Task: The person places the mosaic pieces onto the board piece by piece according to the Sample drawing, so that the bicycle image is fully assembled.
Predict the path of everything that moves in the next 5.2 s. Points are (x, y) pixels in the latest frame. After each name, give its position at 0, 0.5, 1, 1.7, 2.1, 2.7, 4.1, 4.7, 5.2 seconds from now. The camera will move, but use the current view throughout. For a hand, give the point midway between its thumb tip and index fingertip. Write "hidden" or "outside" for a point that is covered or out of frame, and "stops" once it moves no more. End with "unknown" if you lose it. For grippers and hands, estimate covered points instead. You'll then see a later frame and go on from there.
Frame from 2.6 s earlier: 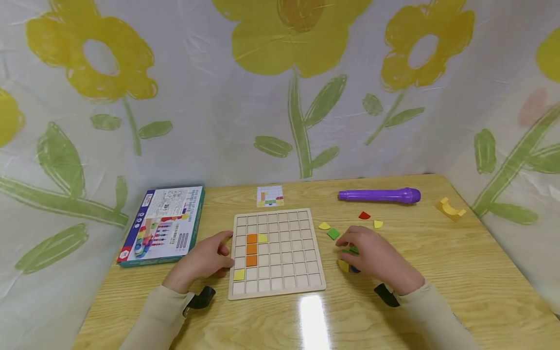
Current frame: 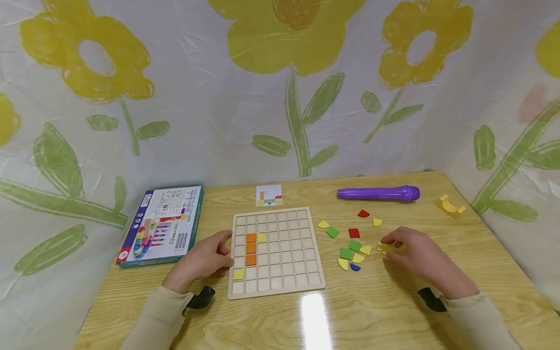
yellow quarter-circle mosaic piece: (366, 250) (366, 250) (366, 250) (362, 251) (361, 251) (355, 247) (251, 270) stops
right hand: (374, 248) (378, 250) (364, 247) (355, 251) (353, 251) (346, 249) (246, 271) stops

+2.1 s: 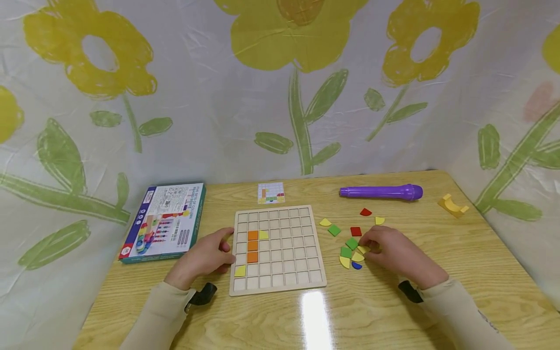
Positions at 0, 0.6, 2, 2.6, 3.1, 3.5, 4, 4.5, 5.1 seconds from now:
yellow quarter-circle mosaic piece: (362, 249) (357, 245) (253, 267) stops
right hand: (355, 249) (347, 247) (248, 268) (248, 269) (252, 267) (287, 264) (329, 265) (337, 264) (335, 263)

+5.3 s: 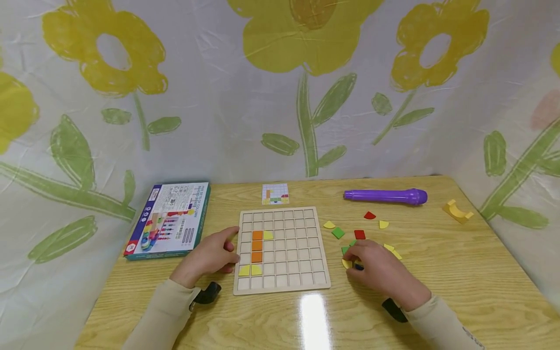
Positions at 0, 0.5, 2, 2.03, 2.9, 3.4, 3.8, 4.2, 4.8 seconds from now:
yellow quarter-circle mosaic piece: (347, 263) (326, 260) (243, 283) stops
right hand: (339, 265) (319, 259) (242, 283) (242, 283) (244, 281) (270, 269) (318, 261) (346, 260) (350, 259)

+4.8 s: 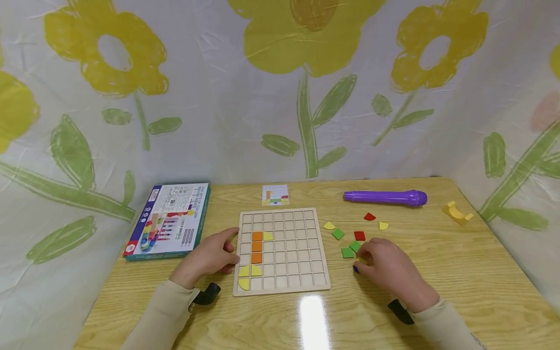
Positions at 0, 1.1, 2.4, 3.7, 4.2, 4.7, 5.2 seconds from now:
yellow quarter-circle mosaic piece: (361, 261) (359, 258) (263, 276) (255, 282) stops
right hand: (350, 260) (348, 260) (257, 275) (251, 281) (251, 280) (263, 270) (329, 253)

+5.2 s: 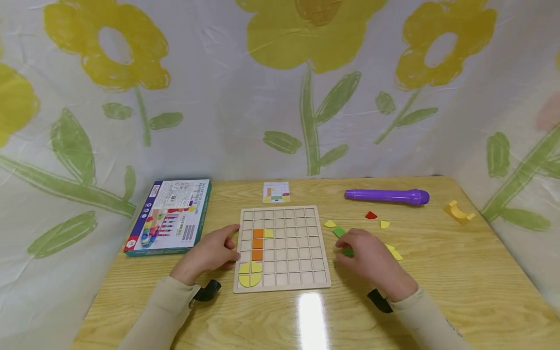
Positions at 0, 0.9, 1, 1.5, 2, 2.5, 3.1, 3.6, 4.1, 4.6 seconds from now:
green square mosaic piece: (355, 244) (355, 244) (355, 244) (355, 244) (355, 243) (356, 244) (321, 245) (278, 258) (270, 265) (268, 266)
right hand: (329, 250) (349, 247) (349, 247) (351, 248) (350, 246) (351, 246) (317, 247) (277, 259) (268, 265) (269, 265)

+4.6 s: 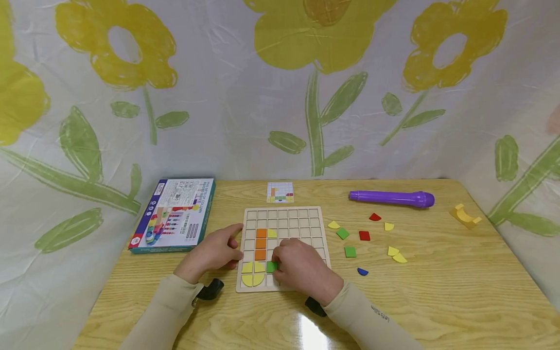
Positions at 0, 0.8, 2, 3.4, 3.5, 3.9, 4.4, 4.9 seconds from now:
green square mosaic piece: (350, 252) (350, 252) (350, 252) (351, 251) (350, 252) (349, 252) (325, 251) (294, 255)
right hand: (272, 265) (271, 264) (260, 271) (342, 252) (342, 252) (341, 251) (319, 250) (289, 254)

